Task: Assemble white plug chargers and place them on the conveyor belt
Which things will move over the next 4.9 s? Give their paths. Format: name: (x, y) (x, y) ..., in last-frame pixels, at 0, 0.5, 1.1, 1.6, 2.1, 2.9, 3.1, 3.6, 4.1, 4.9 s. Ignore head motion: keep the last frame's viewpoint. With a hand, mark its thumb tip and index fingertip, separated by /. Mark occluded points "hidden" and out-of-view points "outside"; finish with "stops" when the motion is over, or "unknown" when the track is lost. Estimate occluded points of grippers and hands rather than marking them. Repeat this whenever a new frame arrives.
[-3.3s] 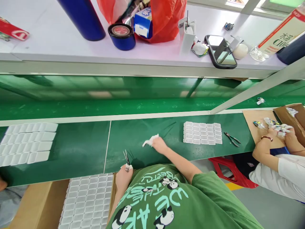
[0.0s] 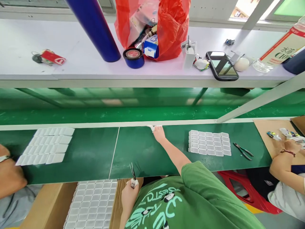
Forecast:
white wiping cloth: (153, 128) (160, 125) (138, 155) (161, 140) (171, 143) (161, 156) (180, 138) (163, 141) (167, 124) (166, 124)
black tweezers: (133, 172) (133, 174) (133, 174) (136, 166) (133, 167) (138, 165) (140, 164) (141, 163) (135, 172) (138, 166)
left hand: (137, 183)/(136, 186) (135, 185)/(135, 189) (136, 185)/(136, 189) (139, 176)/(138, 180) (137, 176)/(135, 181) (140, 175)/(138, 180) (142, 173)/(140, 178) (144, 173)/(142, 177) (138, 182)/(138, 184) (140, 176)/(139, 181)
right hand: (154, 135)/(154, 135) (158, 130)/(158, 130) (139, 161)/(140, 161) (163, 147)/(161, 145) (169, 149)/(168, 149) (164, 159)/(163, 159) (177, 147)/(176, 146) (166, 145)/(165, 145) (163, 131)/(163, 131) (164, 130)/(163, 130)

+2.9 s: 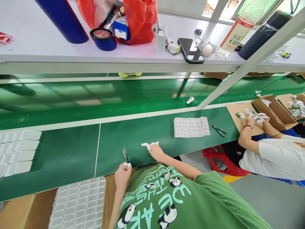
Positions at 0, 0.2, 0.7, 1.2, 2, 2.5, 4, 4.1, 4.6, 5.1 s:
white wiping cloth: (150, 146) (166, 127) (150, 131) (152, 115) (152, 116) (122, 127) (184, 112) (184, 115) (153, 139) (151, 140)
black tweezers: (125, 156) (128, 155) (129, 154) (123, 164) (126, 157) (121, 166) (142, 142) (144, 142) (137, 147) (139, 150)
left hand: (129, 165)/(127, 170) (131, 163)/(129, 168) (133, 163)/(132, 167) (128, 172)/(129, 174) (130, 166)/(129, 171) (125, 176)/(127, 178) (145, 149)/(147, 153) (145, 150)/(147, 153) (141, 155)/(138, 156) (174, 139)/(174, 131)
right hand: (152, 147)/(152, 148) (164, 135)/(163, 135) (153, 135)/(152, 135) (149, 121)/(149, 122) (150, 121)/(149, 122) (122, 131)/(121, 131) (192, 117)/(186, 114) (191, 120)/(186, 118) (162, 141)/(160, 141) (202, 135)/(201, 130)

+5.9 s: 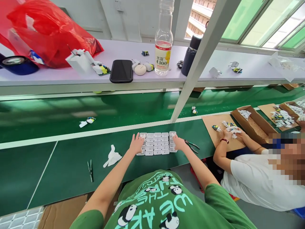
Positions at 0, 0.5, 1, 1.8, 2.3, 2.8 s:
block of white charger shells: (157, 143) (157, 144) (157, 144) (142, 148) (140, 149) (139, 149)
left hand: (141, 151)/(144, 141) (142, 151)/(146, 141) (143, 151)/(146, 141) (126, 159)/(129, 149) (125, 162)/(124, 153) (137, 154)/(134, 150)
right hand: (177, 149)/(173, 141) (175, 150)/(171, 142) (175, 149)/(172, 141) (161, 150)/(157, 141) (157, 151)/(156, 145) (144, 154)/(147, 148)

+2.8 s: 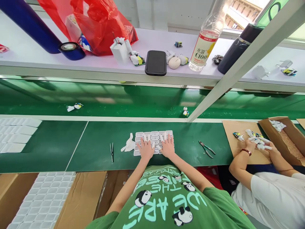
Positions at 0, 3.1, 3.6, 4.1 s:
white charger shell: hidden (147, 155) (166, 150) (169, 157)
circuit board with white plug cap: hidden (185, 136) (183, 156) (188, 163)
left hand: (152, 147)/(150, 142) (145, 148)/(150, 144) (168, 146)/(167, 139) (175, 166)/(170, 143)
right hand: (159, 148)/(161, 143) (185, 134)/(180, 130) (184, 154)/(177, 143) (186, 153)/(181, 148)

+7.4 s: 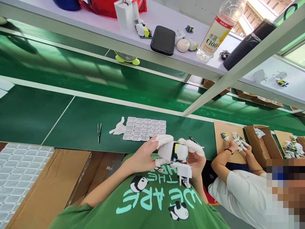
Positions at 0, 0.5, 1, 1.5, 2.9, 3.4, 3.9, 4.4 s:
white charger shell: (166, 150) (166, 150) (165, 153) (165, 152) (173, 146) (174, 146) (174, 143) (174, 142)
circuit board with white plug cap: (180, 156) (180, 156) (179, 158) (167, 164) (172, 143) (172, 142) (171, 140) (172, 139)
left hand: (167, 160)/(172, 136) (168, 160)/(171, 136) (165, 160)/(170, 137) (164, 163)/(168, 138) (170, 145)/(169, 147) (174, 145)/(174, 143) (173, 142)/(172, 141) (173, 141)/(172, 140)
right hand: (176, 162)/(185, 144) (174, 162)/(182, 145) (172, 167)/(180, 147) (167, 171)/(175, 147) (172, 151)/(174, 143) (172, 149)/(176, 143) (172, 148)/(174, 141) (173, 148)/(171, 145)

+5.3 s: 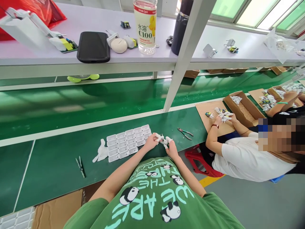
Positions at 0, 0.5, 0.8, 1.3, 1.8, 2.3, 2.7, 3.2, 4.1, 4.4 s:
white charger shell: (163, 141) (163, 141) (163, 140) (164, 142) (178, 130) (170, 135) stops
circuit board with white plug cap: (160, 139) (160, 139) (160, 138) (160, 139) (178, 126) (166, 133) stops
left hand: (161, 140)/(159, 138) (159, 141)/(158, 138) (161, 139)/(160, 136) (157, 137)/(155, 133) (143, 146)/(142, 142) (138, 149)/(138, 146) (138, 149)/(137, 147) (138, 148)/(138, 146) (140, 149)/(140, 146) (142, 148)/(142, 146)
right hand: (167, 147)/(165, 142) (166, 145)/(165, 138) (164, 146)/(163, 139) (162, 145)/(161, 140) (172, 134)/(174, 131) (170, 137)/(170, 132) stops

